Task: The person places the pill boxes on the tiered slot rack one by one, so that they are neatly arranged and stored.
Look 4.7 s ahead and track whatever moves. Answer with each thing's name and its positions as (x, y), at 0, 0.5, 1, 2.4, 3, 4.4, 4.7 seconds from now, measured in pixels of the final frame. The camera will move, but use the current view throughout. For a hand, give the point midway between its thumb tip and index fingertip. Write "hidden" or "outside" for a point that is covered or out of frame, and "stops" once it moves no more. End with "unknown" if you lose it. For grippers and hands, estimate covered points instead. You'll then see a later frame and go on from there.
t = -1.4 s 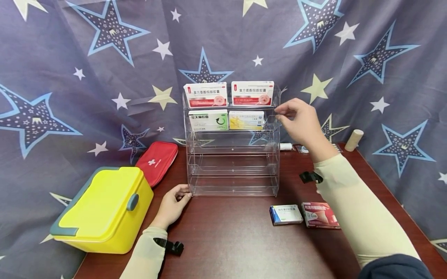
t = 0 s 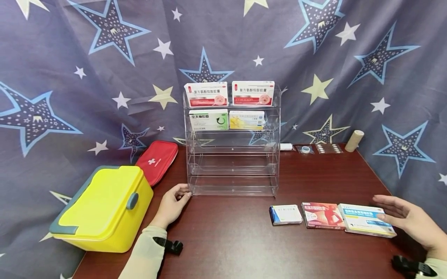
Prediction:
white medicine box with light blue and yellow stripes: (366, 219) (365, 219) (366, 220) (334, 167) (242, 132) (209, 141) (210, 142)
right hand: (368, 204) (370, 212) (369, 213) (353, 165) (254, 127) (217, 135) (217, 135)

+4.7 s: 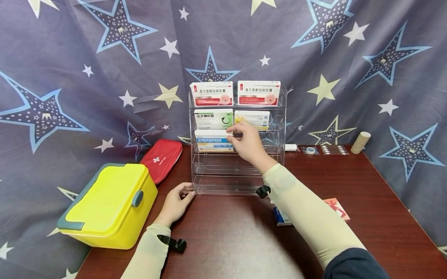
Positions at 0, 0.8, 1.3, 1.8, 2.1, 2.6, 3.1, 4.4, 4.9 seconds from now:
right hand: (222, 135) (240, 134) (300, 169) (327, 198) (329, 203) (329, 205) (331, 205) (343, 198) (344, 198)

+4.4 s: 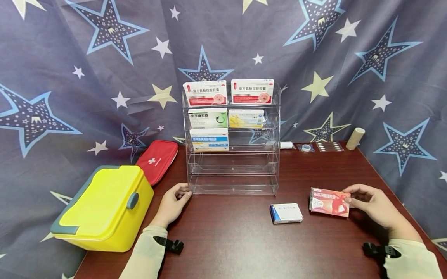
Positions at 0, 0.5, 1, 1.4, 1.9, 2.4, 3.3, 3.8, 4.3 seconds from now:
red medicine box: (330, 202) (330, 201) (332, 192) (324, 158) (276, 125) (252, 126) (247, 140) stops
right hand: (338, 195) (339, 194) (343, 187) (337, 157) (289, 122) (263, 122) (256, 135) (257, 136) (262, 134)

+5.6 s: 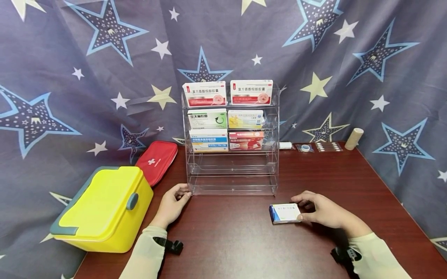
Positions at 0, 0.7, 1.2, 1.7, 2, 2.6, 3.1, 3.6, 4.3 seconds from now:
small white medicine box with dark blue end: (286, 213) (286, 214) (287, 214) (288, 212) (288, 213) (273, 180) (223, 158) (209, 163) (207, 165)
right hand: (288, 207) (289, 211) (291, 209) (293, 207) (293, 206) (279, 179) (227, 157) (213, 162) (212, 164)

